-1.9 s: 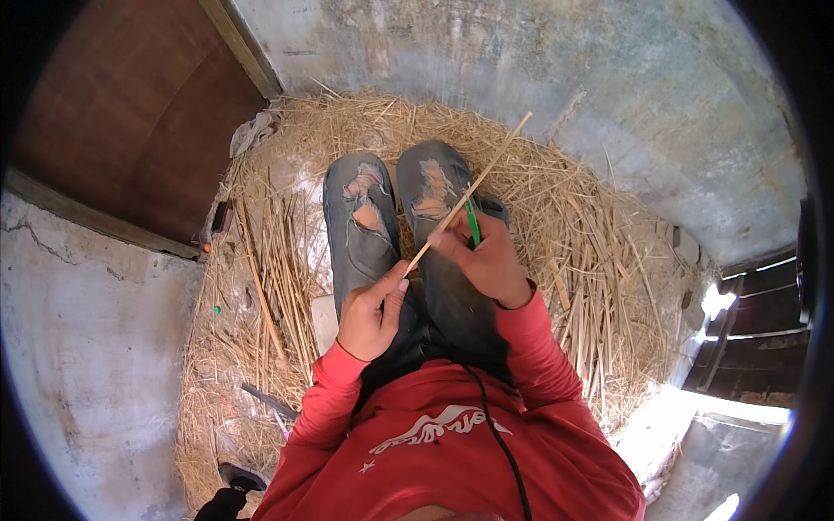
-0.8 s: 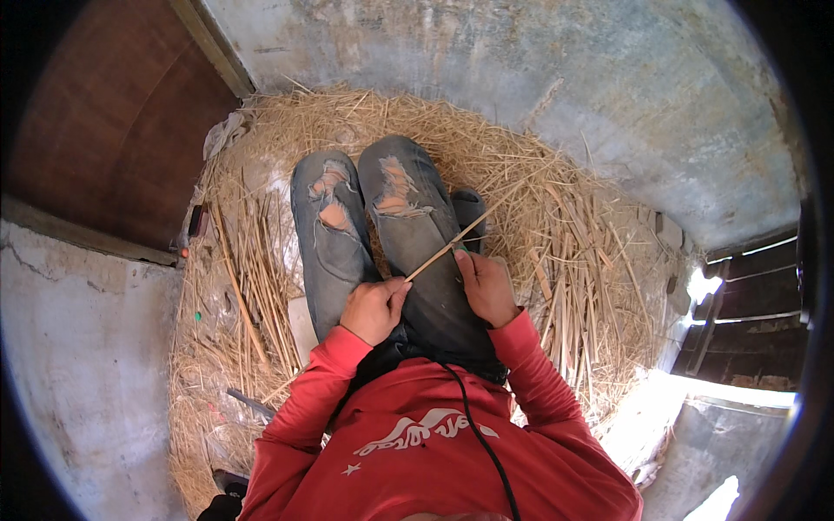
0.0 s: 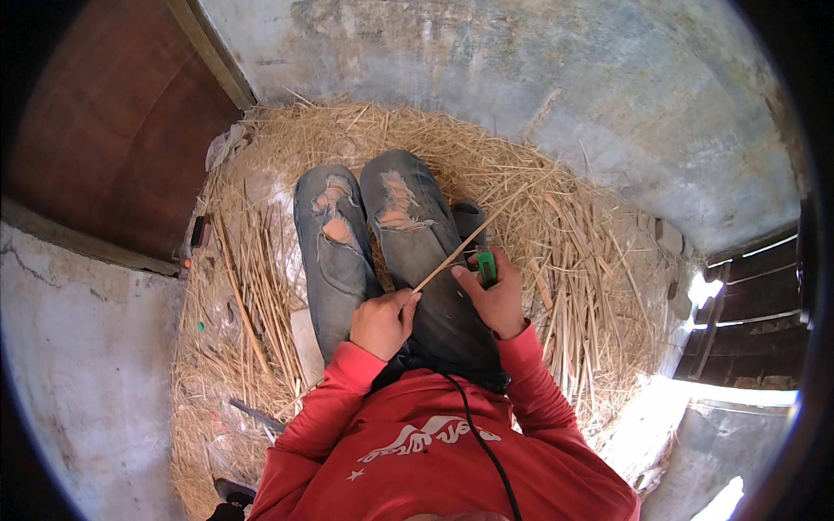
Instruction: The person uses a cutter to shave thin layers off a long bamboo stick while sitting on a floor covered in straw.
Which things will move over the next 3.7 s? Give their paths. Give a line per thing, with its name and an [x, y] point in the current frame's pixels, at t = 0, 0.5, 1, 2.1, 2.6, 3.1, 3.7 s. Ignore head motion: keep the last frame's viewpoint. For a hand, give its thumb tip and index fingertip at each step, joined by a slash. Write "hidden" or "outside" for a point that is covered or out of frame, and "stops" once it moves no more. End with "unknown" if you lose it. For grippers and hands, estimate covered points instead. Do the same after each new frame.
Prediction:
long thin bamboo stick: [447, 262] [440, 264] [391, 206] [419, 272] [416, 271] [420, 267] [424, 261]
green utility cutter: [487, 268] [471, 312] [504, 360] [471, 274] [446, 272] [451, 261] [463, 258]
left hand: [416, 298]/[412, 298] [414, 305]/[414, 297] [368, 266]/[366, 255] [360, 324]/[365, 310] [367, 317]/[375, 312] [378, 311]/[385, 307] [387, 304]/[391, 296]
right hand: [463, 265]/[473, 260] [445, 330]/[454, 327] [495, 394]/[496, 388] [462, 275]/[468, 270] [443, 283]/[448, 255] [451, 274]/[454, 248] [460, 270]/[467, 246]

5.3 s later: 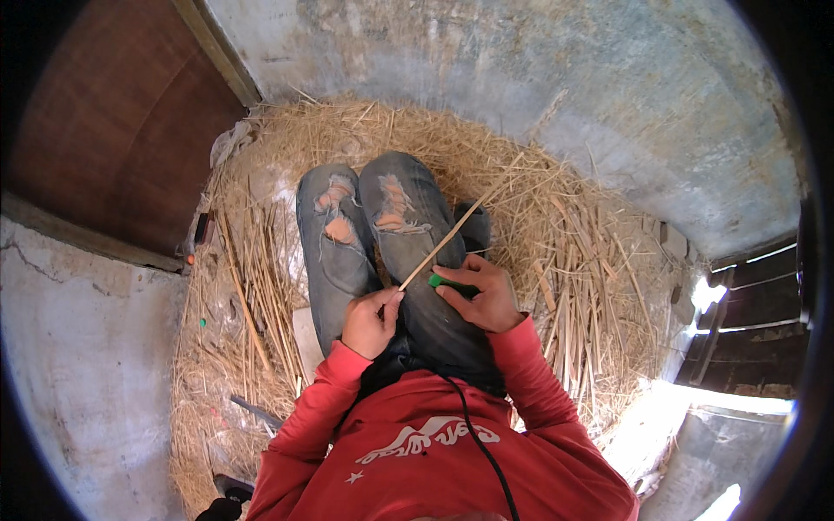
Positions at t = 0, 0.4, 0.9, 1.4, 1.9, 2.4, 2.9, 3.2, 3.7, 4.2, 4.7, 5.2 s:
long thin bamboo stick: [437, 250] [448, 251] [433, 230] [393, 197] [426, 278] [438, 266] [436, 269] [442, 258] [454, 231] [401, 180] [429, 273] [430, 272]
green utility cutter: [444, 283] [470, 261] [453, 335] [609, 291] [469, 264] [457, 269] [474, 258] [448, 281] [466, 260] [479, 321] [471, 259] [465, 262]
left hand: [398, 298]/[398, 291] [403, 301]/[404, 289] [391, 285]/[399, 281] [356, 270]/[363, 263] [389, 309]/[388, 303] [398, 305]/[397, 299] [400, 303]/[398, 298] [407, 297]/[407, 298] [408, 284]/[408, 273] [364, 253]/[369, 247] [390, 305]/[390, 308] [393, 305]/[393, 308]
right hand: [447, 288]/[443, 263] [448, 266]/[459, 263] [435, 352]/[441, 345] [627, 264]/[612, 270] [469, 275]/[473, 253] [455, 277]/[458, 257] [471, 264]/[478, 246] [448, 285]/[449, 266] [444, 267]/[452, 256] [460, 337]/[464, 327] [475, 266]/[480, 250] [464, 270]/[469, 258]

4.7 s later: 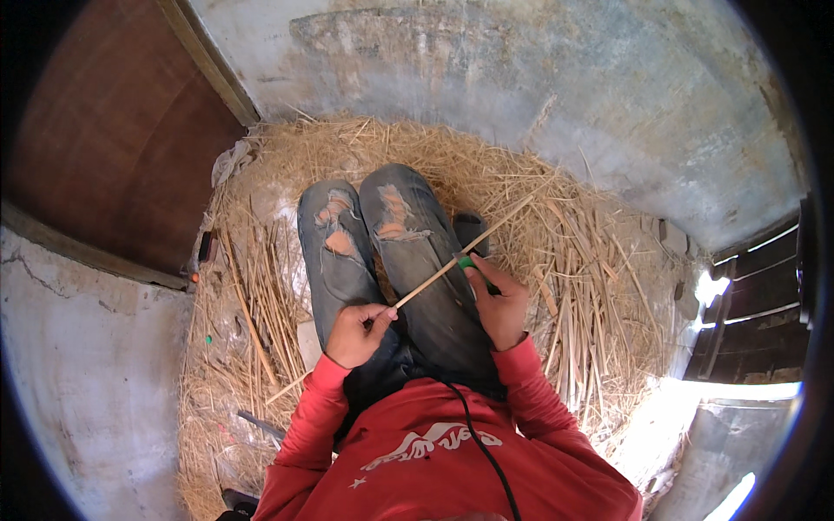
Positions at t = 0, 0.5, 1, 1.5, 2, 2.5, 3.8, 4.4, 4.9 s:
long thin bamboo stick: [429, 281] [430, 281] [437, 274] [442, 267] [441, 267] [424, 280] [425, 278] [432, 264] [422, 273]
green utility cutter: [469, 266] [463, 269] [482, 255] [457, 274] [449, 279] [470, 255] [468, 265] [445, 279] [458, 262]
left hand: [391, 314]/[392, 317] [395, 314]/[395, 317] [403, 309]/[400, 309] [409, 302]/[407, 306] [410, 302]/[407, 303] [406, 305]/[401, 303] [401, 305]/[396, 302] [404, 296]/[400, 296] [399, 302]/[394, 300]
right hand: [473, 273]/[477, 257] [463, 277]/[467, 265] [481, 264]/[487, 252] [461, 281]/[464, 269] [455, 284]/[454, 271] [475, 259]/[478, 252] [468, 276]/[473, 264] [453, 280]/[452, 272] [459, 267]/[462, 257]

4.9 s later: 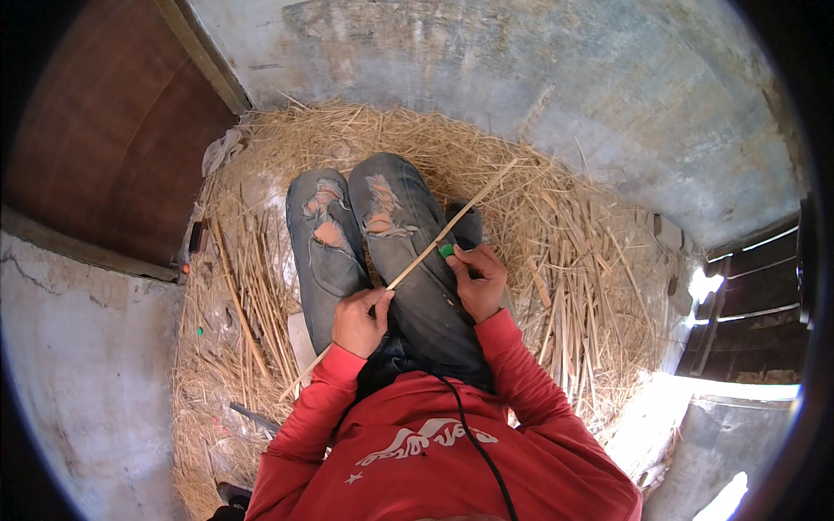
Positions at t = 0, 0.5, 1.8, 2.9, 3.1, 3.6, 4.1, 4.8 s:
long thin bamboo stick: [413, 266] [409, 267] [392, 189] [392, 191] [393, 192] [372, 163] [565, 22] [345, 137]
green utility cutter: [450, 254] [476, 253] [499, 194] [436, 203] [431, 213] [417, 215] [614, 64] [384, 177]
left hand: [389, 295]/[384, 293] [386, 294]/[380, 290] [357, 267]/[356, 260] [345, 275]/[341, 262] [345, 275]/[339, 263] [344, 267]/[344, 250] [223, 242]/[187, 201] [311, 259]/[310, 245]
right hand: [451, 260]/[454, 250] [454, 251]/[461, 242] [464, 187]/[469, 179] [397, 200]/[400, 201] [394, 208]/[400, 203] [374, 221]/[379, 210] [594, 5]/outside [381, 188]/[391, 168]

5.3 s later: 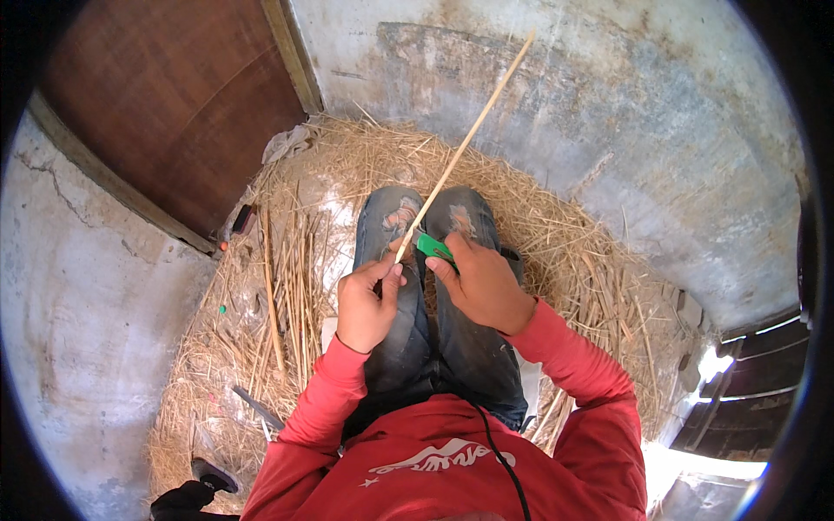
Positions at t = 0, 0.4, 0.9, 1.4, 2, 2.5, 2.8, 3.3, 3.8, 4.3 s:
long thin bamboo stick: [448, 169] [452, 179] [473, 175] [472, 189] [389, 216] [472, 167] [485, 174] [466, 177] [468, 189] [438, 218]
green utility cutter: [435, 249] [434, 242] [461, 244] [450, 247] [667, 205] [522, 201] [469, 217] [444, 255] [443, 262] [637, 164]
left hand: [397, 269]/[397, 256] [394, 270]/[397, 256] [404, 273]/[405, 261] [405, 276]/[410, 262] [298, 321]/[307, 316] [405, 275]/[417, 272] [411, 280]/[423, 280] [405, 282]/[416, 281] [407, 290]/[414, 288] [360, 328]/[371, 331]
right hand: [433, 260]/[451, 252] [432, 254]/[452, 248] [455, 252]/[472, 252] [445, 254]/[464, 249] [660, 198]/[659, 214] [494, 207]/[493, 202] [444, 227]/[449, 235] [439, 264]/[455, 264] [436, 272]/[457, 274] [632, 157]/[622, 181]

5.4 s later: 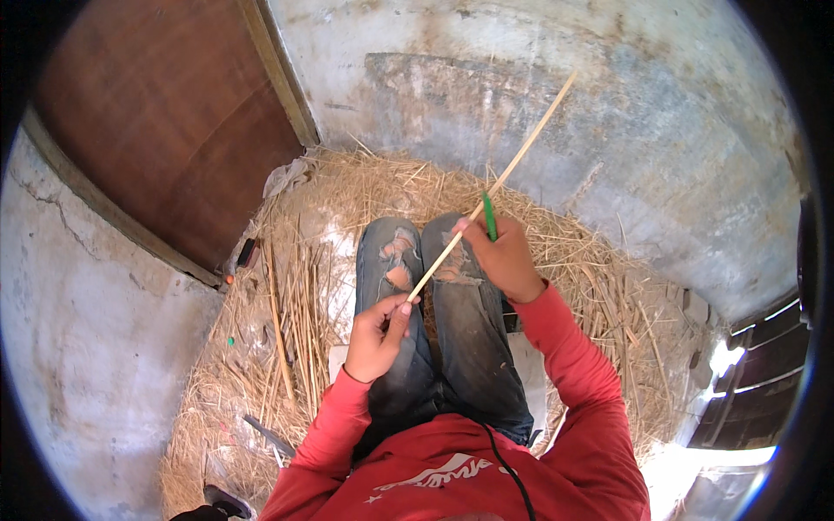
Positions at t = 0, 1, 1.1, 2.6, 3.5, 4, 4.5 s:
long thin bamboo stick: [478, 208] [469, 226] [470, 225] [379, 224] [405, 174] [244, 186] [429, 177]
green utility cutter: [490, 218] [502, 214] [495, 217] [572, 177] [426, 294] [449, 293] [458, 227]
left hand: [409, 306]/[418, 302] [405, 318]/[413, 321] [404, 319]/[413, 322] [321, 350]/[331, 352] [402, 285]/[405, 292] [287, 275]/[266, 267] [373, 302]/[386, 292]
right hand: [462, 224]/[462, 236] [480, 224]/[488, 236] [475, 229]/[482, 239] [560, 178]/[563, 187] [419, 310]/[445, 290] [445, 307]/[467, 287] [426, 249]/[435, 241]

